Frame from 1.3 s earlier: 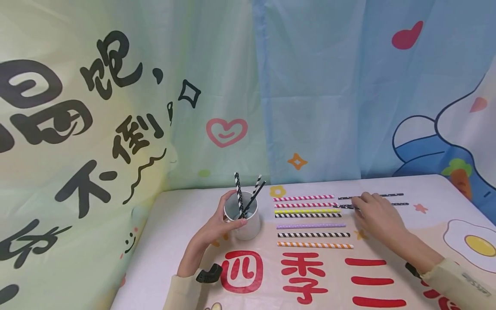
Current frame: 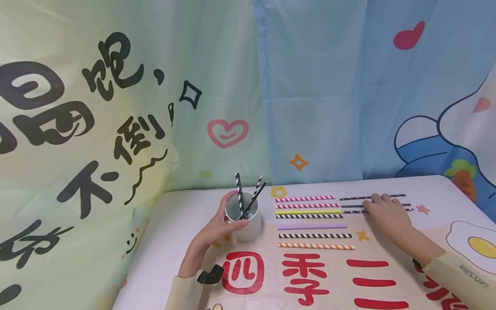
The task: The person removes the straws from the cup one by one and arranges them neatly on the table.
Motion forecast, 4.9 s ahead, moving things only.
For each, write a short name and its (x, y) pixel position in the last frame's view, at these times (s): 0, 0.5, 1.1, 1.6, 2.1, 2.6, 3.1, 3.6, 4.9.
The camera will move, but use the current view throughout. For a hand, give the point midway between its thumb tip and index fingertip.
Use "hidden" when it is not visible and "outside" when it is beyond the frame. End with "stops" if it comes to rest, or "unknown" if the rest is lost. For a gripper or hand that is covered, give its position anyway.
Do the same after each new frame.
right hand: (370, 211) (370, 210) (370, 205) (362, 206) (347, 210) (322, 212) (298, 209) (278, 200) (261, 195)

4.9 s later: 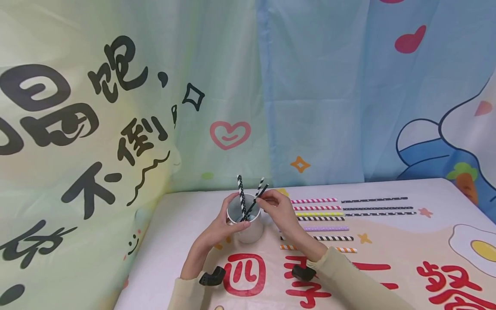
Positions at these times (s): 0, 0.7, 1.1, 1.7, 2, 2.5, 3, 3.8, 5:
solid black straw: (254, 203) (256, 202) (259, 200) (265, 196) (267, 195) (272, 192) (277, 190) (290, 186) (327, 201)
right hand: (263, 197) (266, 196) (271, 193) (279, 189) (282, 186) (288, 183) (293, 182) (307, 179) (319, 198)

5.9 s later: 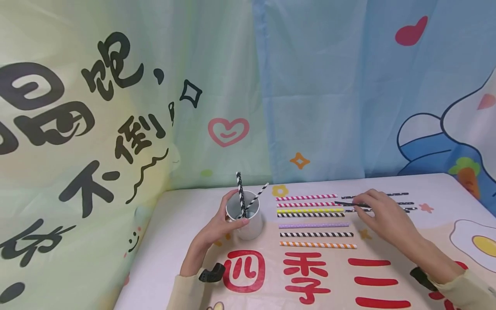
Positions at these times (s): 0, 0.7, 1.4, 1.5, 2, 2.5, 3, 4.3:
solid black straw: (367, 208) (387, 216) (383, 216) stops
right hand: (356, 206) (367, 217) (367, 217) (367, 217) (367, 216) (364, 213) (357, 210) (310, 208)

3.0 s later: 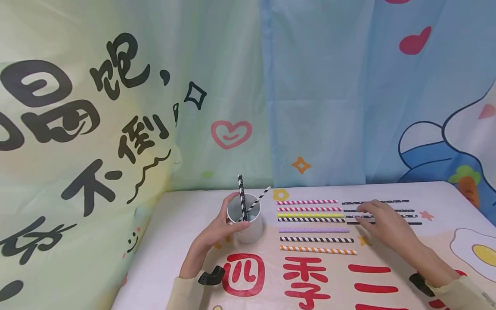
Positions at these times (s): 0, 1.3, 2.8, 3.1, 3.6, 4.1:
right hand: (358, 215) (311, 212) (265, 199) (264, 199) (264, 199) (267, 196)

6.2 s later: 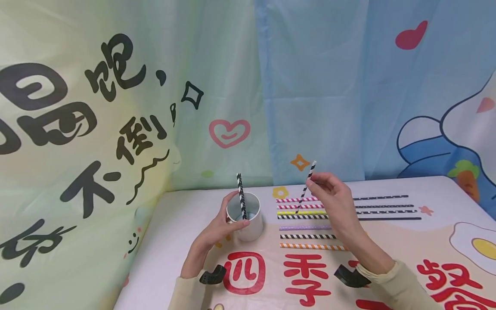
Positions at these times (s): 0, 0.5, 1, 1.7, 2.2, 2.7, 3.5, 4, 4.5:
white straw with black stripes: (305, 189) (314, 192) (325, 203) (357, 214) (380, 223) (388, 226) stops
right hand: (313, 180) (313, 188) (317, 200) (343, 213) (363, 223) (371, 225) stops

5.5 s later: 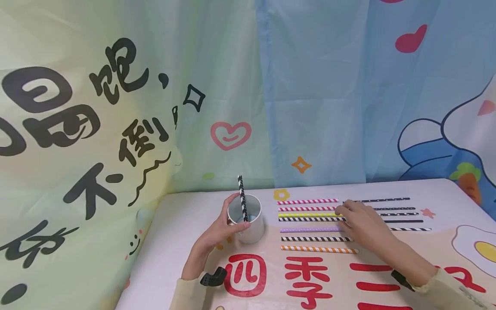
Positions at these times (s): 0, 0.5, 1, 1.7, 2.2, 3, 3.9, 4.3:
black straw with fine white pattern: (244, 199) (244, 199) (244, 199) (244, 199) (244, 199) (246, 199) (256, 194) (262, 194)
right hand: (339, 217) (318, 216) (292, 209) (263, 196) (250, 194) (252, 192) (263, 187) (271, 184)

